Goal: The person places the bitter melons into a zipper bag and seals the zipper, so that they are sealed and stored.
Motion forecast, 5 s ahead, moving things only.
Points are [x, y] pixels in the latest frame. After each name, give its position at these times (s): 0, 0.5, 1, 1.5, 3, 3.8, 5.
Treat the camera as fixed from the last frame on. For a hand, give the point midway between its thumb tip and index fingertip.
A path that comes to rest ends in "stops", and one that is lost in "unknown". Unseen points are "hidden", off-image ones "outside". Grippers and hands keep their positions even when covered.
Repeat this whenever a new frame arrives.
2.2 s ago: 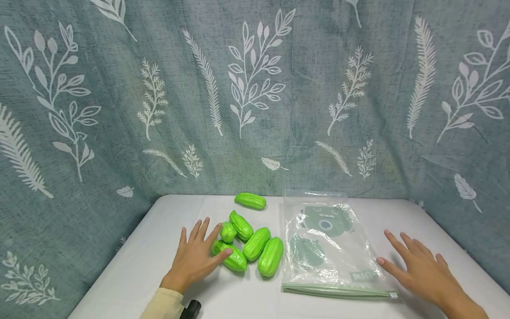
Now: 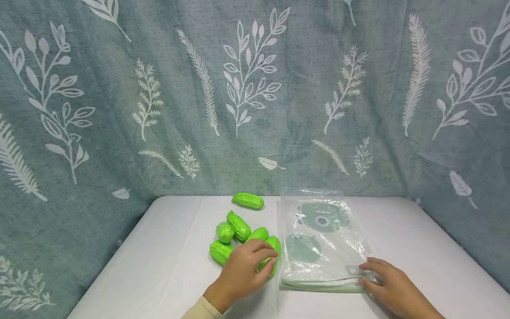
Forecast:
clear zipper bag with green print: [325, 240] [326, 239] [327, 238] [324, 235] [330, 234] stops
left hand: [282, 254] [319, 288] [324, 298] [319, 292] [323, 284] [320, 288] [320, 284]
right hand: [360, 271] [362, 267] [364, 265] [363, 267] [358, 268] [353, 257] [355, 252]

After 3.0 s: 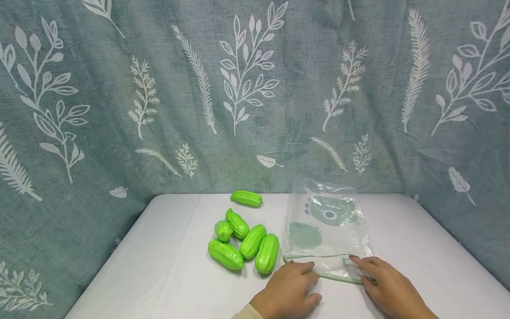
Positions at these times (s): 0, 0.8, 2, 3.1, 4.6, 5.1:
left hand: [322, 281] [318, 286] [319, 282] [318, 279] [226, 226] [230, 228]
right hand: [357, 265] [352, 254] [353, 250] [350, 252] stops

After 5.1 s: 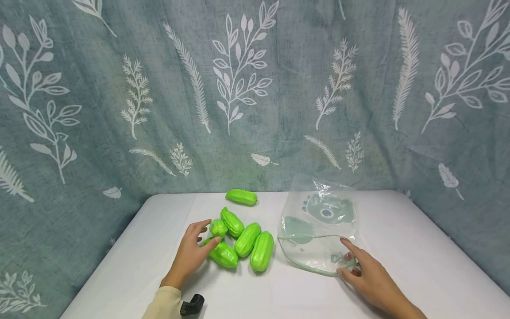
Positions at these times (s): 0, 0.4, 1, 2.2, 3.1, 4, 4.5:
green bitter melon: [218, 229] [219, 229] [215, 227] [203, 218] [197, 224] [212, 224] [218, 226]
left hand: [224, 226] [227, 226] [222, 224] [202, 215] [193, 216] [215, 216] [221, 220]

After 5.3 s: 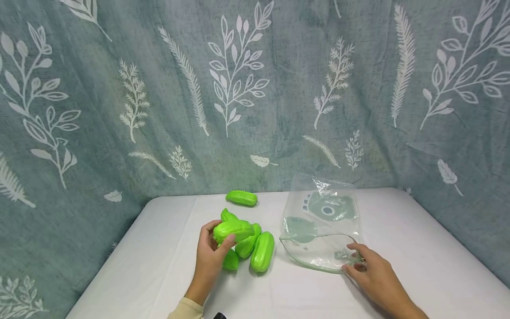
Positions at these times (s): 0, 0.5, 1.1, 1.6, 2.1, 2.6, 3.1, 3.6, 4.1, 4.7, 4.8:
green bitter melon: [233, 231] [240, 234] [252, 239] [261, 242] [266, 244] [272, 245] [279, 245] [285, 247] [297, 250] [303, 255] [303, 256]
left hand: [235, 224] [242, 226] [251, 235] [259, 238] [265, 240] [274, 243] [281, 243] [287, 245] [298, 248] [306, 252] [306, 252]

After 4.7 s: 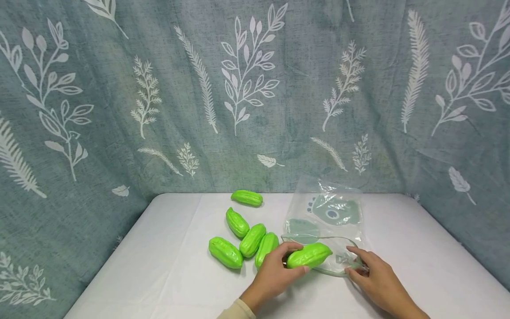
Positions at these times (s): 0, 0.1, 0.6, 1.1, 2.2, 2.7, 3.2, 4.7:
green bitter melon: [308, 256] [308, 257] [310, 258] [316, 255] [324, 257] [326, 257] [327, 256] [332, 254]
left hand: [311, 253] [311, 253] [312, 255] [317, 254] [326, 256] [327, 256] [327, 256] [330, 253]

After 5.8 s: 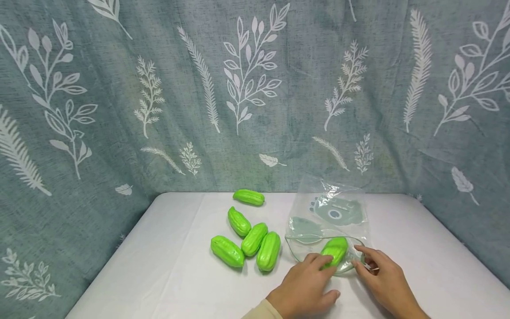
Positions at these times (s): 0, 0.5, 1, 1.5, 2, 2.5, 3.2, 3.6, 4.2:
green bitter melon: [334, 253] [334, 251] [335, 249] [336, 244] stops
left hand: [341, 275] [343, 280] [345, 270] [344, 261] [345, 259] [345, 264] [324, 265] [305, 255] [272, 240]

